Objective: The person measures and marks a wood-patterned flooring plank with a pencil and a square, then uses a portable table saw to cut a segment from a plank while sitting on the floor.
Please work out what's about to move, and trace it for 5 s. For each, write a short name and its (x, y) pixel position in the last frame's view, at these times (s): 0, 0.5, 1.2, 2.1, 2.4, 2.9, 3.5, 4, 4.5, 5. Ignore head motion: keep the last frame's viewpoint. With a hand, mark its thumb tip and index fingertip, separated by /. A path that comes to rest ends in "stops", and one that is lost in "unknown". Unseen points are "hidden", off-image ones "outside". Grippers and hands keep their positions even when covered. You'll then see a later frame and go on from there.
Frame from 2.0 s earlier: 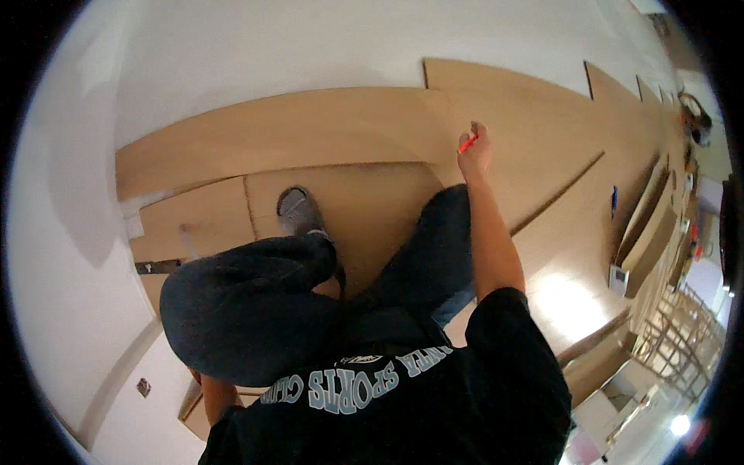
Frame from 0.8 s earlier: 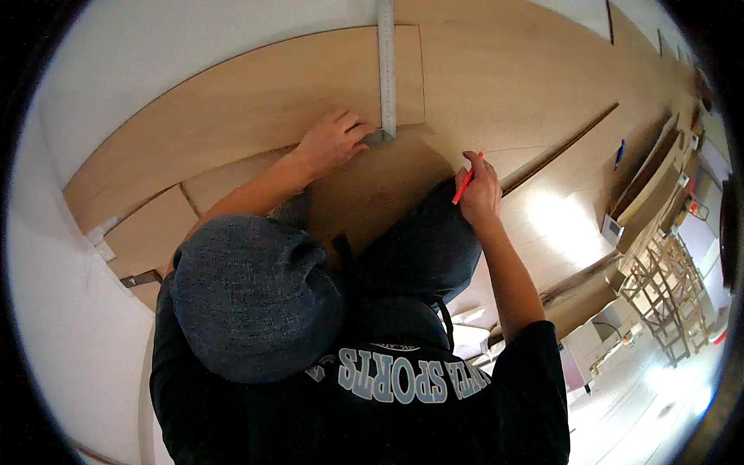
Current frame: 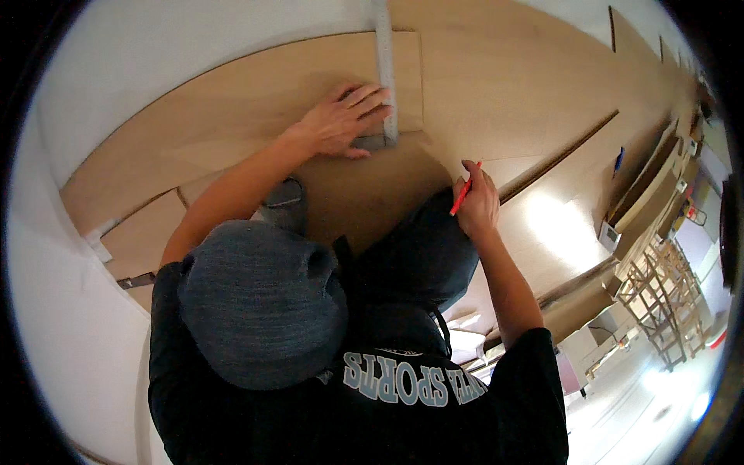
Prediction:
red pencil: (464, 192) (453, 121) (429, 154) (500, 121) (494, 141) stops
metal try square: (386, 79) (389, 70) (390, 76) (480, 86) (487, 97) (476, 106) stops
long wood-patterned flooring plank: (242, 107) (242, 107) (242, 107) (242, 107) (242, 107) (262, 91) (308, 96) outside outside (499, 422)
short wood-patterned flooring plank: (142, 235) (142, 235) (142, 235) (142, 235) (147, 257) (142, 241) (167, 144) (182, 53) (215, 39) outside
left hand: (367, 151)/(390, 109) (369, 150)/(391, 106) (369, 153)/(391, 109) (157, 246)/(164, 242) (149, 267)/(153, 257) (155, 235)/(158, 224) (169, 124)/(150, 89) (111, 80)/(123, 71) unknown
right hand: (463, 180)/(468, 164) (442, 108)/(442, 104) (419, 138)/(414, 130) (462, 123)/(486, 107) (448, 128)/(467, 110) (437, 81)/(426, 92) (435, 92)/(435, 105) (501, 40)/(487, 48) (411, 337)/(415, 328) outside/(269, 459)

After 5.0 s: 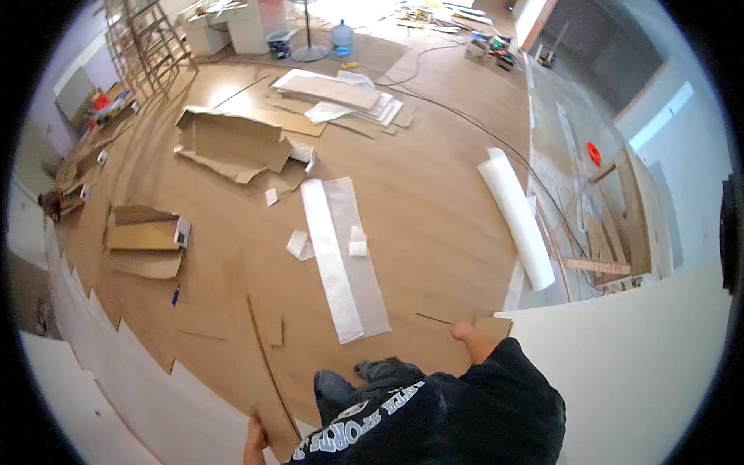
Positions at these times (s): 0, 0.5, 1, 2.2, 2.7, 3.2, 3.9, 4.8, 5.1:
long wood-patterned flooring plank: (256, 366) (367, 272) (407, 170) (426, 51) (417, 27) (418, 18) (416, 7) (416, 3) (407, 3)
short wood-patterned flooring plank: (267, 401) (349, 282) (404, 159) (430, 41) (422, 19) (423, 11) (419, 2) outside outside
left hand: (251, 408)/(269, 409) (320, 292)/(333, 310) (385, 149)/(392, 169) (425, 38)/(432, 46) (421, 18)/(428, 23) (425, 12)/(432, 15) (419, 0)/(424, 4) outside/(422, 1) outside
right hand: (446, 325)/(453, 326) (462, 243)/(463, 246) (508, 233)/(508, 238) (500, 70)/(501, 73) (475, 39)/(475, 43) (482, 29)/(484, 31) (445, 2)/(446, 4) stops

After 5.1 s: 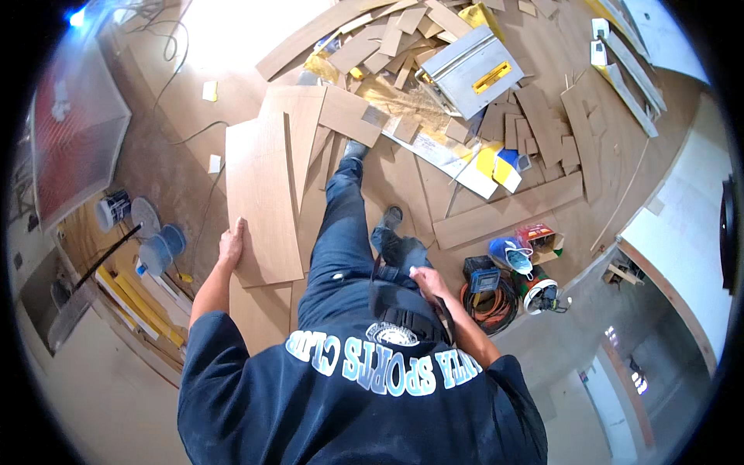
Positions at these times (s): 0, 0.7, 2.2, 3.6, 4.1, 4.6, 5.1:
long wood-patterned flooring plank: (296, 151) (332, 95) (375, 89) stops
short wood-patterned flooring plank: (262, 200) (305, 106) (349, 114) stops
portable table saw: (472, 72) (472, 72) (469, 74) (482, 117) (475, 136) (483, 164) (451, 129)
yellow cloth dust bag: (480, 20) (480, 20) (480, 20) (452, 62) (445, 70) (449, 99) (408, 103)
left hand: (243, 219)/(237, 232) (290, 118)/(278, 127) (464, 43)/(452, 42) (482, 158)/(480, 150) (473, 168)/(473, 158) (469, 193)/(475, 182) (465, 170)/(466, 163)
right hand: (411, 271)/(416, 278) (448, 212)/(444, 218) (502, 90)/(494, 88) (497, 91)/(508, 94) (495, 122)/(507, 123) (505, 170)/(518, 173) (463, 127)/(474, 118)

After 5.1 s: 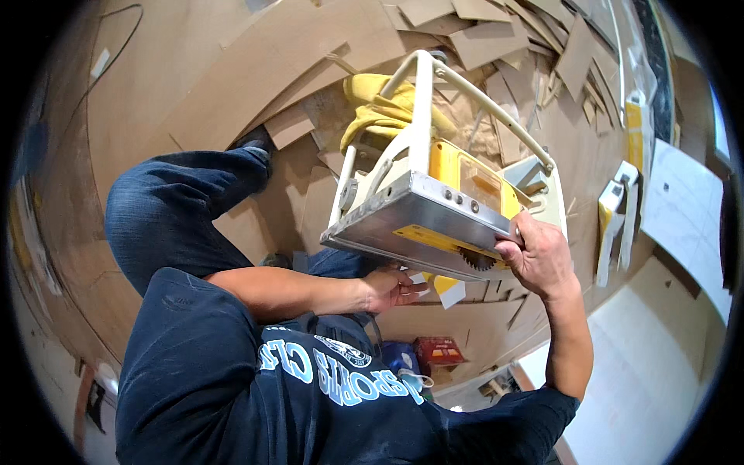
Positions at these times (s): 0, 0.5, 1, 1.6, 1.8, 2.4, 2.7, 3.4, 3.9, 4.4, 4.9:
portable table saw: (436, 209) (454, 208) (467, 222) (468, 157) (484, 145) (477, 146) (480, 163) (447, 165) (453, 164) (452, 177) (452, 164)
yellow cloth dust bag: (389, 114) (392, 117) (372, 129) (350, 152) (357, 159) (354, 173) (333, 207) stops
left hand: (410, 283)/(415, 268) (337, 140)/(327, 129) (346, 147)/(346, 147) (352, 162)/(347, 165) (342, 157)/(340, 149) (344, 136)/(332, 102) (443, 55)/(443, 42) (363, 108)/(347, 103) (374, 105)/(361, 99) (378, 119)/(363, 114) (218, 16)/(225, 18)
right hand: (491, 249)/(519, 240) (470, 269)/(493, 258) (481, 287)/(505, 272) (471, 101)/(487, 96) (468, 139)/(488, 126) (452, 190)/(439, 184) (461, 203)/(449, 200) (453, 205)/(445, 198) (451, 217)/(444, 209) (463, 222)/(454, 216) (546, 142)/(545, 144)

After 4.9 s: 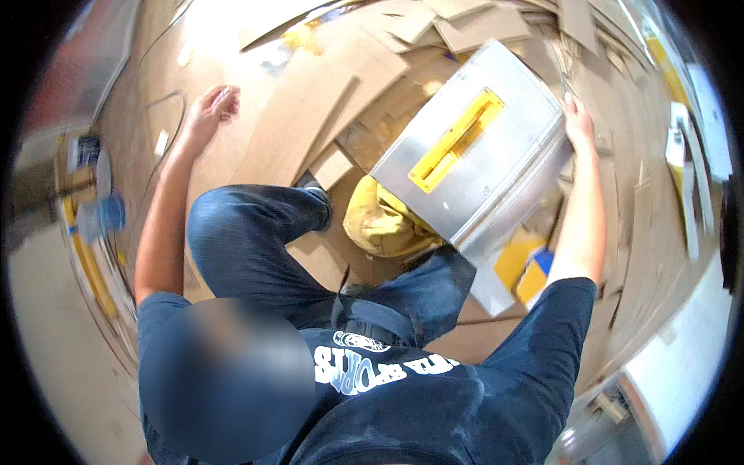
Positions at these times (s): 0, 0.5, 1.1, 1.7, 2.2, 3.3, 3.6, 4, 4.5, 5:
short wood-patterned flooring plank: (296, 122) (296, 122) (255, 140) (254, 47) (396, 72) (441, 60) (364, 16) outside outside outside
portable table saw: (474, 149) (428, 219) stops
yellow cloth dust bag: (387, 221) (387, 221) (387, 221) (387, 221) (387, 221) (387, 221) (387, 221) (391, 239) (376, 254) (391, 259)
left hand: (231, 92)/(239, 92) (287, 219)/(293, 219) (238, 206)/(255, 205) (136, 160)/(144, 140) (153, 58)/(192, 42) (444, 53)/(449, 58) (435, 48)/(439, 53) (454, 47)/(460, 57) (444, 40)/(448, 44) (445, 38)/(452, 42)
right hand: (565, 96)/(569, 100) (582, 114)/(584, 114) (508, 337)/(508, 337) (620, 312)/(630, 280) (574, 192)/(567, 173) (531, 107)/(549, 109) (532, 209)/(547, 201) (417, 274)/(412, 282) (389, 303)/(386, 312) (393, 308)/(398, 314)

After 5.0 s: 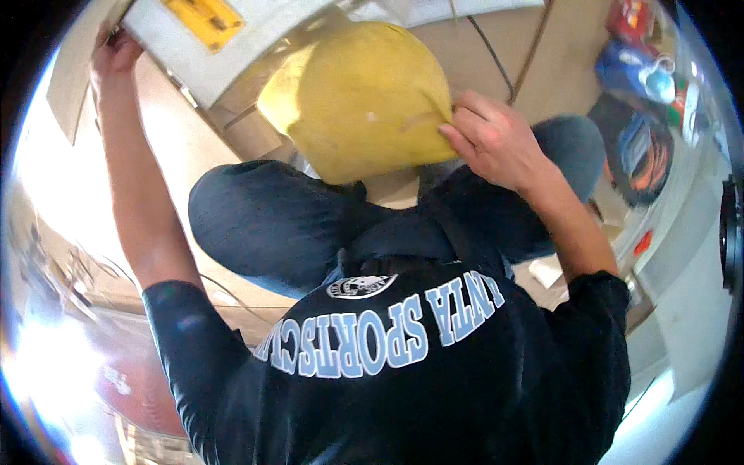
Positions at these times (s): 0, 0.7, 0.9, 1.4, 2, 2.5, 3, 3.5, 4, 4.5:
short wood-patterned flooring plank: (76, 64) hidden hidden hidden (102, 26) (105, 27) (109, 28) (109, 29) (113, 30) (120, 40)
yellow cloth dust bag: (358, 102) (402, 91) (383, 97) (367, 88) (364, 104) stops
left hand: (109, 27)/(121, 13) (85, 47)/(96, 29) (85, 47)/(98, 28) (99, 38)/(109, 26) (114, 34)/(121, 29) (110, 36)/(118, 31) (111, 37)/(117, 34) (116, 38)/(121, 35) (125, 46)/(130, 43) (136, 59)/(140, 58)
right hand: (447, 132)/(463, 127) (423, 175)/(426, 164) (378, 190)/(381, 184) (338, 183)/(350, 183) unknown

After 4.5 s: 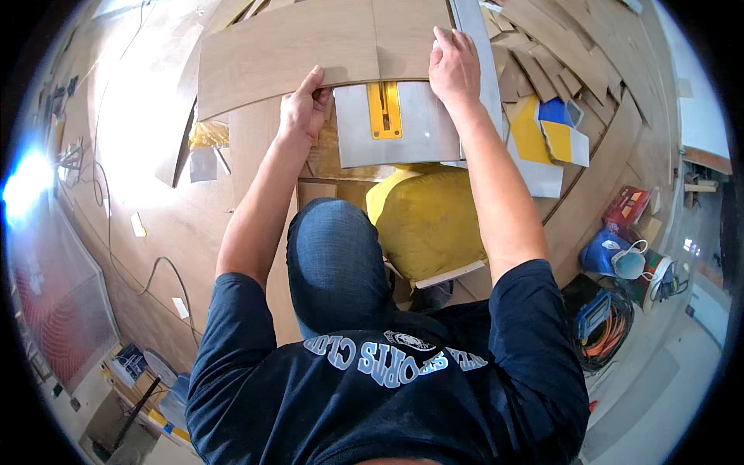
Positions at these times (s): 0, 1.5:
short wood-patterned flooring plank: (323, 46) (327, 91)
left hand: (317, 72)/(317, 73) (316, 129)/(322, 132)
right hand: (437, 46)/(439, 29) (448, 101)/(450, 81)

